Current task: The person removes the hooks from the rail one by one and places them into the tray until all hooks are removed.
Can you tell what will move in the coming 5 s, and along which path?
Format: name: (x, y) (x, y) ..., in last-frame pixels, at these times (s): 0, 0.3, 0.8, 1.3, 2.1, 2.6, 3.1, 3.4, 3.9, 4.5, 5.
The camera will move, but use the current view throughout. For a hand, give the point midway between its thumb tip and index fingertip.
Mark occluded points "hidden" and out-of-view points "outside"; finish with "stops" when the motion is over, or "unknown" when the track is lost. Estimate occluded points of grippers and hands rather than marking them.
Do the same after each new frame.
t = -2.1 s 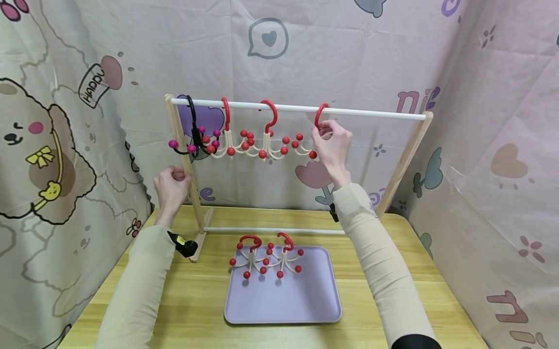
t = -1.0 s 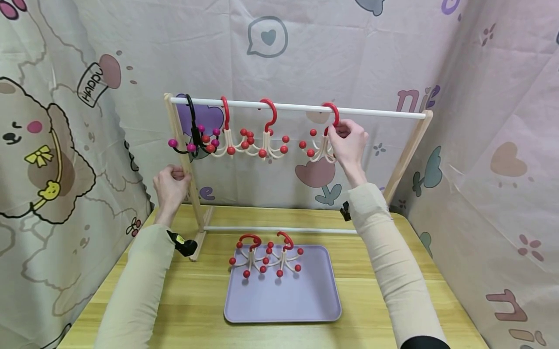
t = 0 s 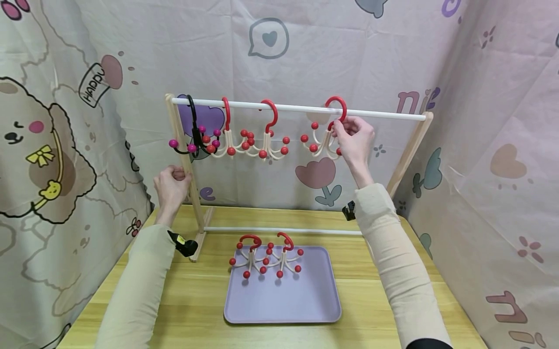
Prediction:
red and cream multi-prong hook: (327, 138) (328, 136) (330, 143) (331, 171) (325, 213) (323, 231) (322, 246) (319, 250) (318, 253) (316, 256) (315, 257)
right hand: (333, 119) (335, 118) (338, 127) (337, 160) (330, 206) (328, 225) (326, 240) (322, 244) (320, 248) (318, 250) (316, 251)

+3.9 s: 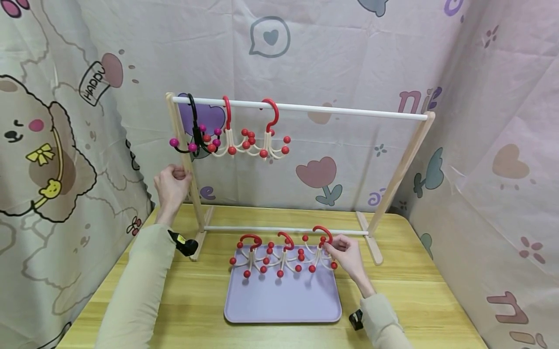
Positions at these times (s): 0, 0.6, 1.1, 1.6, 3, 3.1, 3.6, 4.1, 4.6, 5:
right hand: (321, 248) (319, 250) (317, 251) (316, 252) (316, 253) (316, 252) (317, 250) (318, 244) (321, 232) (318, 221)

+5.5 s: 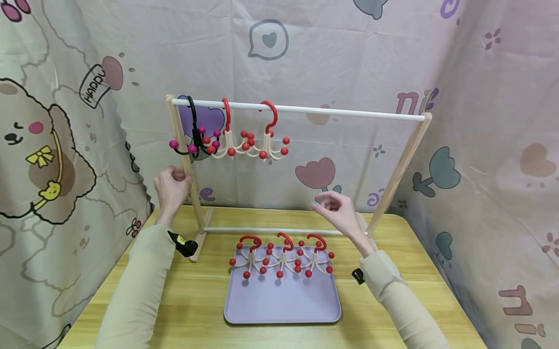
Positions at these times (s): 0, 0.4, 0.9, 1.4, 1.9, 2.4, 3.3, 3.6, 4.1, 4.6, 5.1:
red and cream multi-prong hook: (266, 140) (266, 140) (266, 140) (266, 140) (266, 140) (266, 140) (267, 140) (266, 139) (269, 133) (272, 142) (276, 186)
right hand: (310, 203) (304, 186) (297, 166) (289, 147) (278, 135) (268, 126) (264, 125) (264, 123) (268, 117) (272, 127) (277, 175)

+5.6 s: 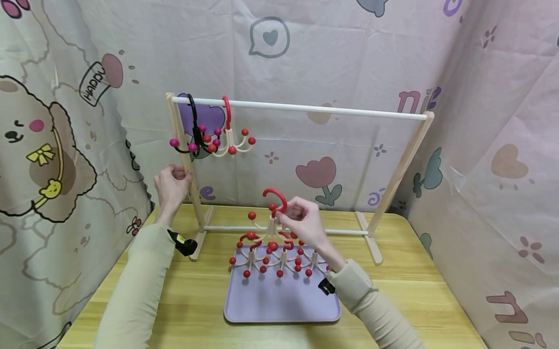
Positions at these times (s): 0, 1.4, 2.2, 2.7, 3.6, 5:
red and cream multi-prong hook: (272, 226) (254, 288) (250, 295) stops
right hand: (273, 215) (251, 285) (246, 292) (246, 292) (247, 291) (245, 165)

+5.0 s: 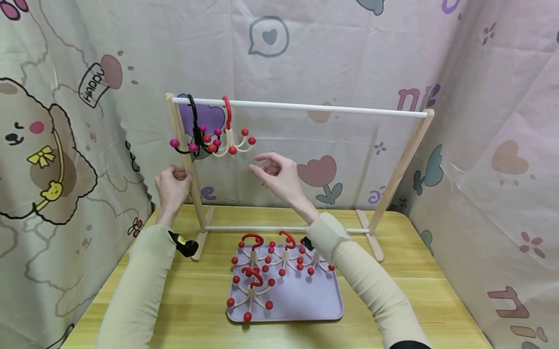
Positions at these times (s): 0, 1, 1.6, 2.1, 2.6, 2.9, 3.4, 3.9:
red and cream multi-prong hook: (230, 137) (230, 137) (231, 136) (235, 135) (240, 130) (243, 131) (255, 146) (272, 190)
right hand: (246, 164) (221, 120) (224, 118) (227, 116) (234, 111) (237, 112) (251, 133) (272, 181)

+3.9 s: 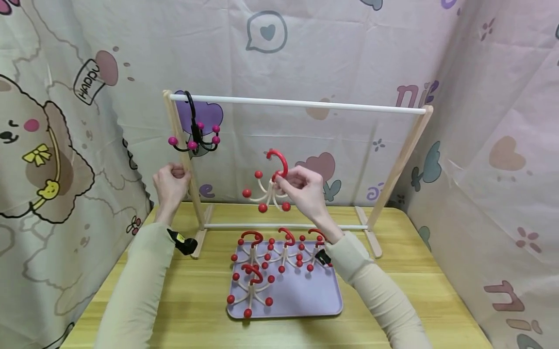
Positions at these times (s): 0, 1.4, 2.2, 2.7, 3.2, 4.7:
red and cream multi-prong hook: (272, 188) (292, 269) (287, 282) stops
right hand: (272, 179) (294, 264) (287, 279) (285, 280) (285, 283) (275, 214)

